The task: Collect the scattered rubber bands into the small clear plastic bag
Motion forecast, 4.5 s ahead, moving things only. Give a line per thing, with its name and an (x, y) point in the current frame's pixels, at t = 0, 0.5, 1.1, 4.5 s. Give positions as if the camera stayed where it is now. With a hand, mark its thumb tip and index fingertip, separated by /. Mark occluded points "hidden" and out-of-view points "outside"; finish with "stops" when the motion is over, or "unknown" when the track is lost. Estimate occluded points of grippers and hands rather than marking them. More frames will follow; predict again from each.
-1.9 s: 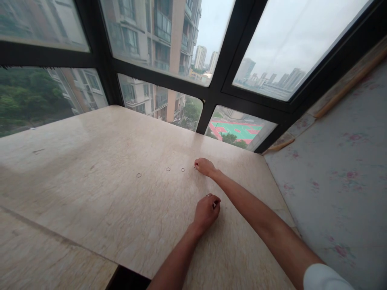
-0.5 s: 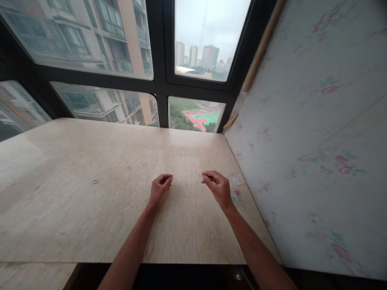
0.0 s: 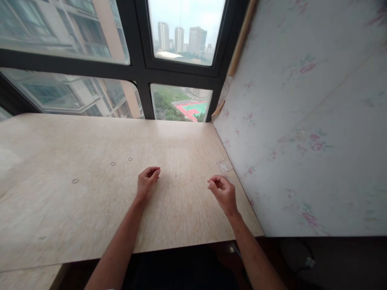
small rubber band: (209, 182) (234, 186) (233, 180) hidden
small rubber band: (75, 180) (75, 180) (75, 180) (100, 185)
left hand: (160, 170)/(160, 169) (162, 171)/(161, 169) (162, 170)/(161, 169) (92, 186)/(99, 188)
right hand: (211, 182)/(210, 181) (240, 186)/(238, 185) (235, 182)/(232, 180) (211, 201)/(211, 199)

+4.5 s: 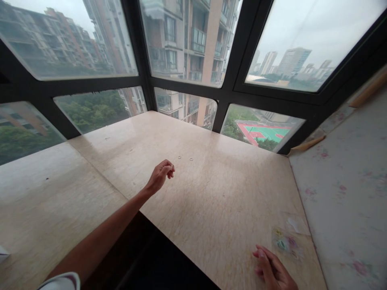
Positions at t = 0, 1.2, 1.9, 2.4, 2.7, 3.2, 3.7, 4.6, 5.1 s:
small rubber band: (173, 168) (256, 220) (304, 248) hidden hidden hidden hidden hidden hidden
small rubber band: (191, 160) (191, 160) (191, 160) (191, 160) (191, 160) (191, 160) (191, 160) (198, 161) (211, 171)
left hand: (170, 167)/(173, 170) (257, 216)/(258, 221) (302, 247)/(303, 251) (298, 247)/(303, 250) (270, 221)/(271, 224) (211, 185)/(213, 187) (209, 185)/(212, 187) (209, 182)/(211, 183) (209, 181)/(211, 182)
right hand: (260, 252)/(257, 249) (261, 251)/(253, 245) (260, 259)/(254, 261) (258, 256)/(251, 254) (260, 255)/(251, 248) (251, 249)/(248, 246) (199, 163)/(198, 161) (197, 163)/(198, 163) (210, 170)/(213, 171)

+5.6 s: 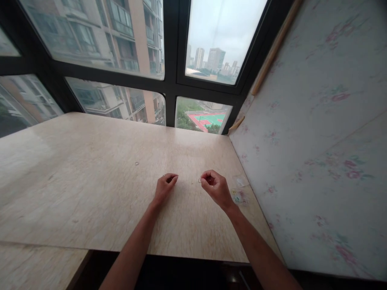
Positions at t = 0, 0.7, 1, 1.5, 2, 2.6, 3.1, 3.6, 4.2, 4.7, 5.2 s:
small rubber band: (200, 180) (222, 186) (230, 192) (254, 202) (248, 197) hidden hidden hidden hidden hidden hidden
small rubber band: (137, 164) (137, 164) (137, 164) (137, 164) (137, 164) (137, 164) (137, 164) (138, 166) (139, 168) (161, 169) (196, 175)
left hand: (177, 177)/(178, 177) (178, 177)/(177, 177) (178, 177)/(177, 176) (179, 177)/(177, 176) (179, 177)/(178, 177) (179, 177)/(178, 177) (174, 178)/(175, 178) (133, 167)/(136, 165) (139, 166)/(139, 168) (160, 167)/(161, 170) (197, 175)/(196, 179)
right hand: (203, 180)/(202, 180) (225, 188)/(222, 186) (233, 194)/(231, 195) (256, 200)/(256, 201) (252, 198)/(249, 198) (250, 200)/(245, 196) (235, 214)/(228, 213) (232, 216)/(227, 217) (232, 214)/(228, 218) stops

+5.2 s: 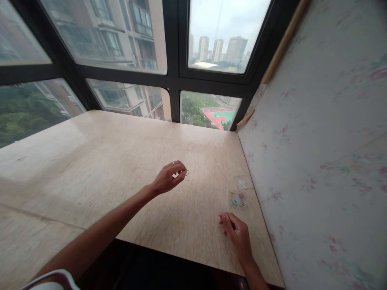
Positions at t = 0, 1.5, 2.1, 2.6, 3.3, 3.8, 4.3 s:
clear plastic lid with white sticker: (242, 183) (242, 183) (242, 183) (240, 180) (227, 173) (220, 186) (235, 200)
left hand: (185, 172)/(184, 176) (243, 198)/(246, 199) (200, 179)/(204, 178) (198, 178)/(202, 178) (202, 182)/(202, 170) (210, 197)/(207, 174) (222, 207)/(224, 186)
right hand: (223, 216)/(219, 221) (226, 212)/(221, 221) (241, 206)/(233, 207) (237, 182)/(241, 179) (240, 171)/(215, 171) (230, 183)/(212, 185) (237, 211)/(244, 191)

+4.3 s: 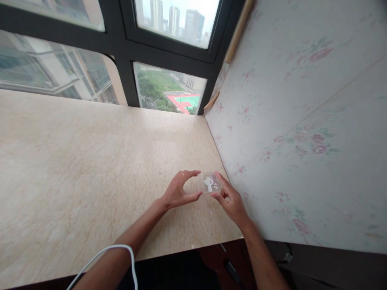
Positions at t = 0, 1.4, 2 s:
left hand: (200, 193)/(200, 173) (209, 188)/(208, 172) (208, 188)/(210, 175)
right hand: (214, 193)/(218, 173) (218, 185)/(220, 172) (218, 185)/(216, 174)

